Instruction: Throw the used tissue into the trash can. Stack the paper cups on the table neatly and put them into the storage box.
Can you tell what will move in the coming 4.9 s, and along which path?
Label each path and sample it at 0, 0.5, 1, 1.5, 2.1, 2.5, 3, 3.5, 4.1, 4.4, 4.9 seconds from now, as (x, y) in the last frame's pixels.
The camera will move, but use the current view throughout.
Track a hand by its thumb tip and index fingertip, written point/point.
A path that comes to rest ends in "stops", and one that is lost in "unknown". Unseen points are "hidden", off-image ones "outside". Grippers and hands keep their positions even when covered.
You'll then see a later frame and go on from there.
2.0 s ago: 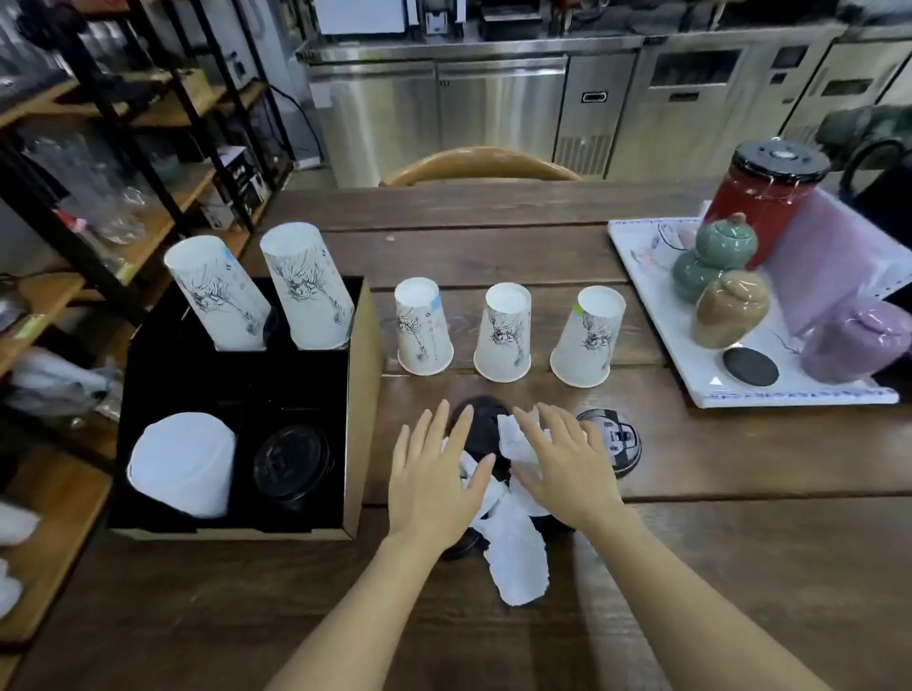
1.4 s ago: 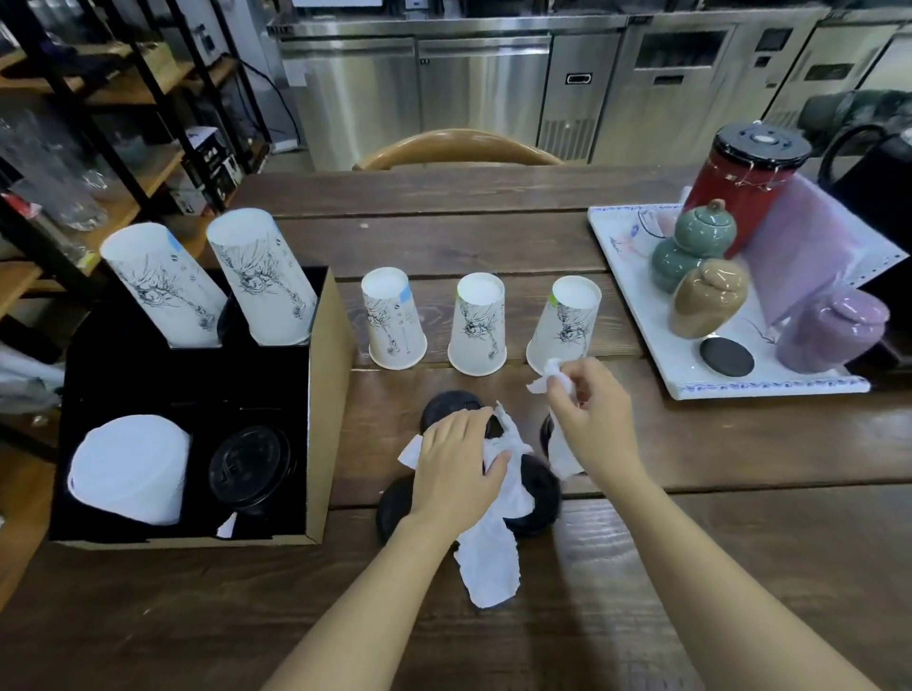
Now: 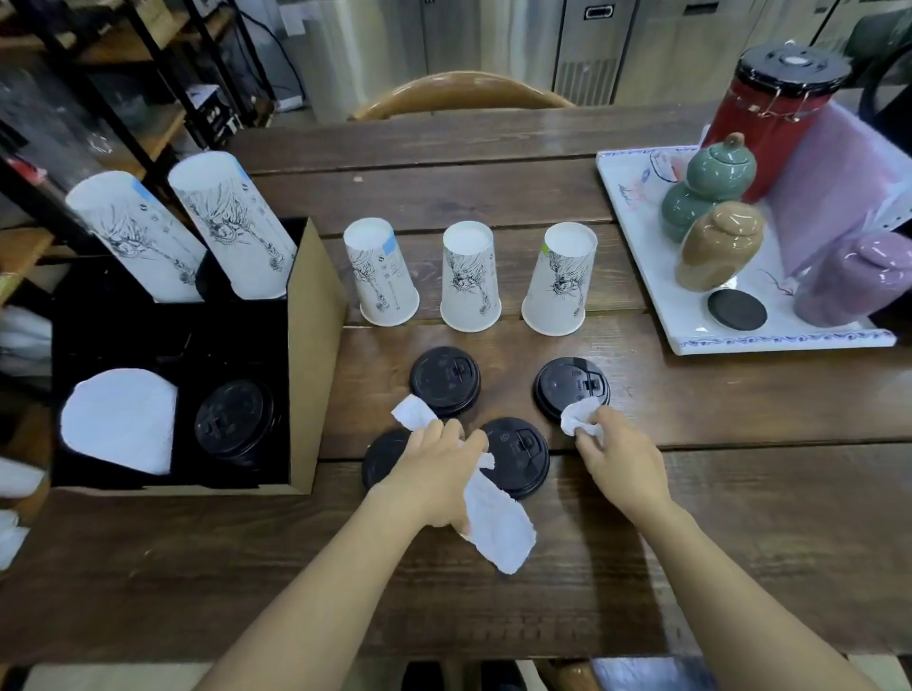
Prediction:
large white tissue: (487, 510) (461, 460) (376, 482) outside outside outside outside outside hidden hidden hidden
small white tissue: (580, 416) (567, 413) (518, 445) (239, 672) outside outside outside outside hidden hidden hidden
left hand: (471, 520)/(481, 443) (438, 455)/(447, 443) (349, 488)/(358, 486) outside outside outside outside outside outside outside (302, 379)/(254, 298)
right hand: (581, 425)/(592, 429) (563, 424)/(569, 424) (523, 433)/(512, 426) (232, 627)/outside outside outside outside outside outside outside (371, 399)/(401, 236)

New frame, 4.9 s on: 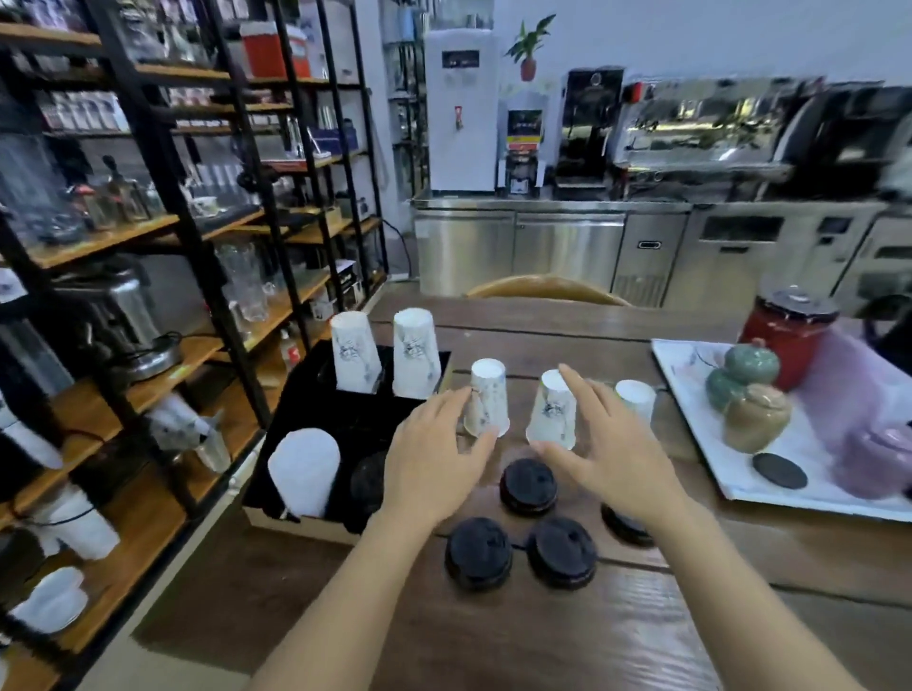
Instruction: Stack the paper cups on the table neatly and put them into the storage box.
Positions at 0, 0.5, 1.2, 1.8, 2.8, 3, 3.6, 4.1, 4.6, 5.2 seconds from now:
paper cup with blue tag: (487, 396) (487, 396) (487, 396) (487, 396) (487, 396) (487, 396) (496, 383) (604, 342) (611, 351) (591, 419)
white printed paper cup: (551, 409) (551, 409) (560, 408) (573, 364) (624, 425) (621, 433) (591, 433) (584, 442) (584, 450) hidden
paper cup with green tag: (636, 400) (636, 400) (622, 413) (622, 421) (612, 454) hidden hidden hidden hidden hidden
left hand: (497, 421)/(469, 379) (560, 376)/(541, 349) (569, 393)/(564, 361) (584, 355)/(570, 326) (639, 425)/(619, 382) (613, 387)/(608, 371) (510, 372)/(481, 344) (622, 340)/(602, 306) (636, 354)/(613, 315) (587, 382)/(579, 367)
right hand: (533, 438)/(559, 357) (601, 397)/(634, 347) (611, 398)/(632, 379) (608, 413)/(643, 382) (605, 430)/(631, 395) (605, 435)/(631, 402) (577, 447)/(598, 406) (583, 450)/(600, 401) (602, 452)/(628, 420) (609, 439)/(601, 427)

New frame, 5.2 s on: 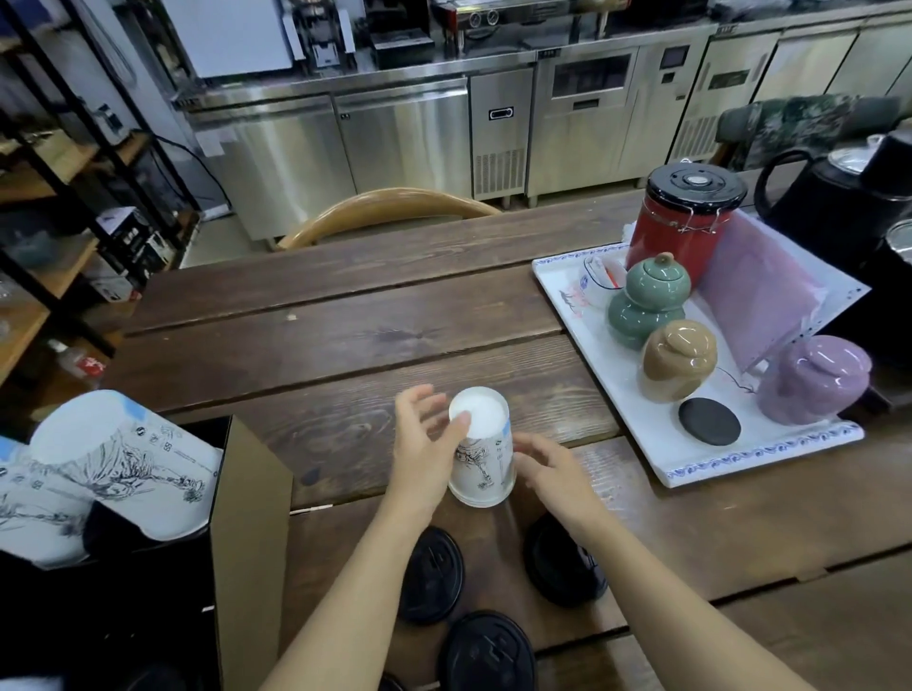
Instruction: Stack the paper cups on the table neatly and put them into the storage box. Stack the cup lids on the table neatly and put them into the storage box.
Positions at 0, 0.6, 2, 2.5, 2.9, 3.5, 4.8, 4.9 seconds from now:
paper cup with blue tag: (482, 446) (472, 432) (99, 397) (109, 444) (118, 441) (117, 450) stops
black cup lid: (432, 574) (432, 574) (432, 574) (432, 574) (432, 574) (432, 574) (468, 574) (480, 591)
left hand: (462, 409)/(445, 384) (434, 407)/(457, 420) outside/(83, 447) (18, 454)/(26, 433) (44, 479)/(44, 428) (293, 558)/(253, 482) (444, 598)/(435, 592) (451, 617)/(444, 619)
right hand: (511, 463)/(498, 443) (449, 486)/(468, 423) (39, 488)/(134, 404) (77, 490)/(74, 411) (82, 482)/(93, 413) (331, 569)/(365, 445) (485, 565)/(486, 542) (497, 581)/(498, 562)

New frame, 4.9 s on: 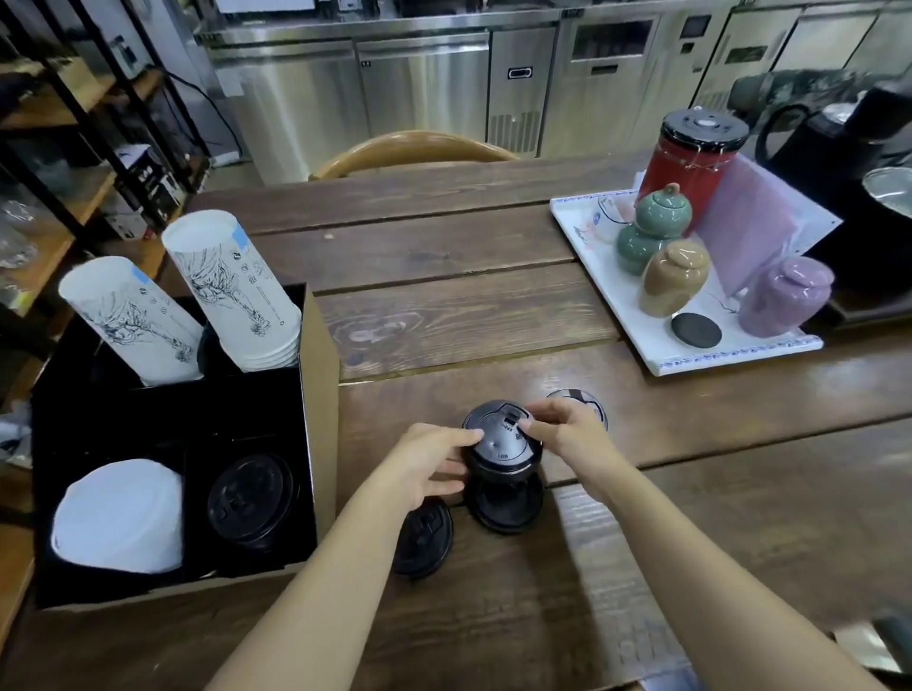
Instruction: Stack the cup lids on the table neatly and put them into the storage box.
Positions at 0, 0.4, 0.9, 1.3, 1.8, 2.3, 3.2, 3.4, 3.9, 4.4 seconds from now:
black cup lid: (502, 437) (508, 480) (502, 488) (513, 477) (574, 397) (582, 408) (540, 391) (507, 396) (465, 428) (521, 433)
black cup lid: (504, 502) (504, 502) (501, 529) (512, 518) hidden hidden hidden hidden hidden hidden
black cup lid: (581, 407) (581, 407) (581, 407) (581, 407) (581, 407) (584, 429) hidden hidden hidden hidden
black cup lid: (422, 537) (422, 537) (422, 537) (422, 537) (422, 537) (422, 537) (422, 537) (422, 537) (426, 551) (460, 481)
left hand: (484, 438)/(477, 444) (493, 468)/(475, 475) (491, 492)/(471, 473) (514, 493)/(506, 479) (553, 396)/(533, 387) (565, 391)/(564, 378) (524, 394)/(509, 383) (487, 414)/(468, 388) (413, 609)/(416, 483) (492, 508)/(421, 455)
right hand: (519, 421)/(519, 413) (526, 464)/(519, 447) (516, 471)/(533, 497) (520, 450)/(529, 457) (586, 390)/(595, 392) (585, 409)/(598, 422) (535, 392)/(551, 379) (502, 395)/(516, 376) (464, 422)/(478, 404) (525, 431)/(525, 403)

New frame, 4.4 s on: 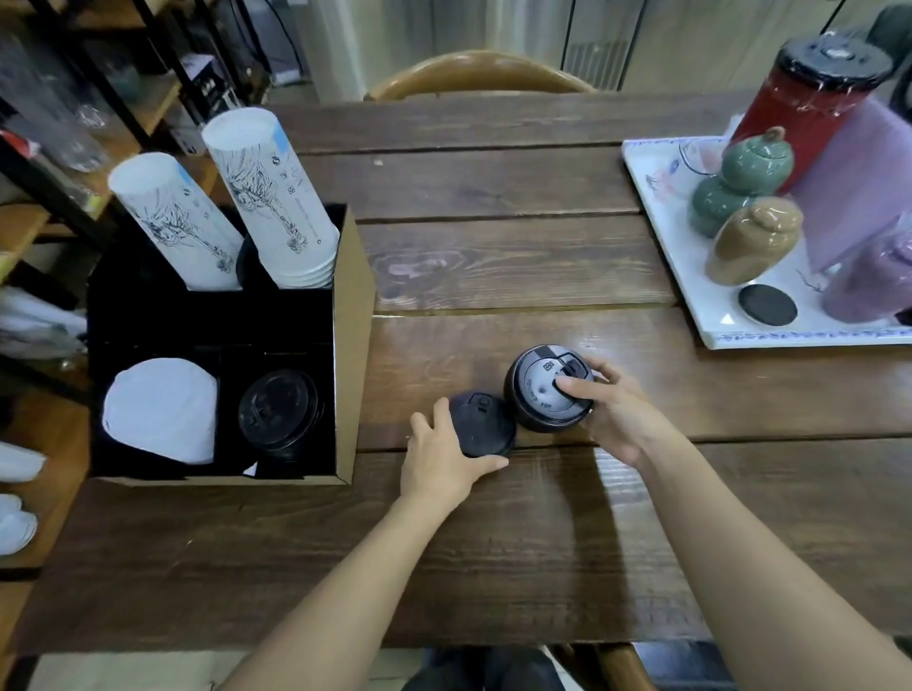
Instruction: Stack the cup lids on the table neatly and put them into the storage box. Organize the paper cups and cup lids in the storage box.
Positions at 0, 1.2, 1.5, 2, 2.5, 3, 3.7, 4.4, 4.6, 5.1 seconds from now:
black cup lid: (550, 385) (487, 399) (486, 406) (477, 408) (367, 344) (252, 389) (246, 405) (249, 390) (256, 393) (256, 393)
black cup lid: (480, 425) (488, 444) (485, 447) hidden hidden hidden hidden hidden hidden hidden
left hand: (510, 456)/(445, 394) (474, 393)/(467, 396) (469, 403)/(456, 403) (474, 415)/(466, 405) (346, 341)/(357, 345) (244, 398)/(256, 400) (250, 412)/(254, 418) (236, 390)/(248, 401) (201, 375)/(191, 379) (181, 150)/(185, 146)
right hand: (555, 384)/(559, 356) (490, 377)/(496, 369) (489, 387)/(498, 389) (470, 393)/(501, 390) (374, 307)/(393, 297) (265, 360)/(267, 344) (246, 372)/(250, 370) (250, 358)/(274, 336) (263, 307)/(282, 311) (257, 270)/(263, 184)

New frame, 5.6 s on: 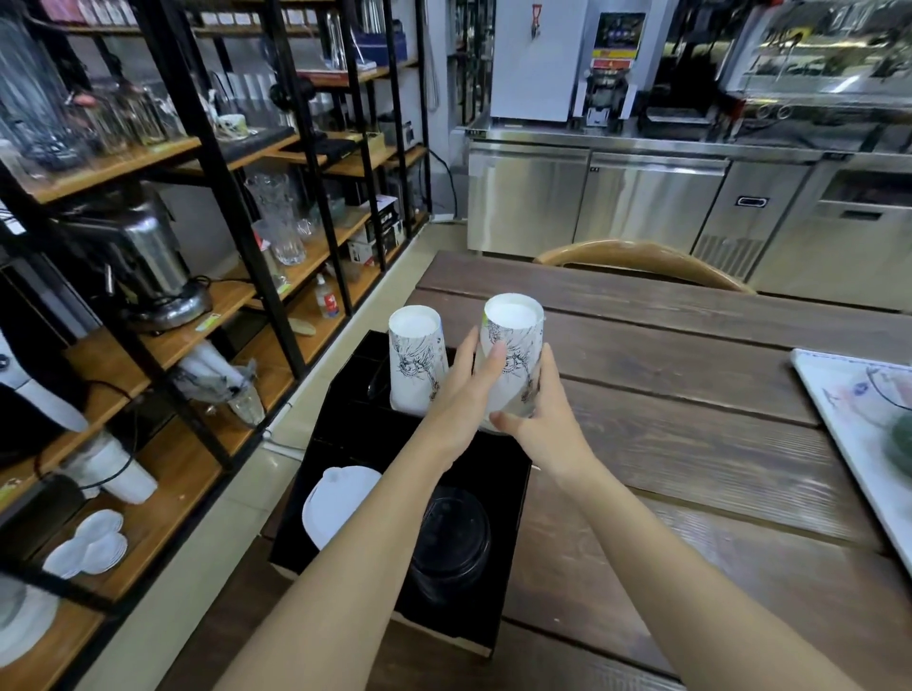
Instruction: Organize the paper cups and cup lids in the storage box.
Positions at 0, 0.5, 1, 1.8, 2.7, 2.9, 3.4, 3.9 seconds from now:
black cup lid: (452, 533) (452, 533) (452, 533) (448, 534) (461, 543) (460, 543) (427, 570) (427, 570)
left hand: (517, 339)/(496, 323) (375, 327)/(386, 313) (378, 320)/(419, 323) (433, 478)/(427, 454) (463, 524)/(444, 516) (464, 525)/(449, 518) (373, 496)/(374, 479) (324, 509)/(316, 496)
right hand: (476, 413)/(527, 337) (435, 415)/(442, 344) (406, 412)/(407, 345) (460, 487)/(468, 477) (488, 490)/(495, 506) (483, 492)/(485, 496) (444, 458)/(443, 449) (374, 476)/(390, 466)

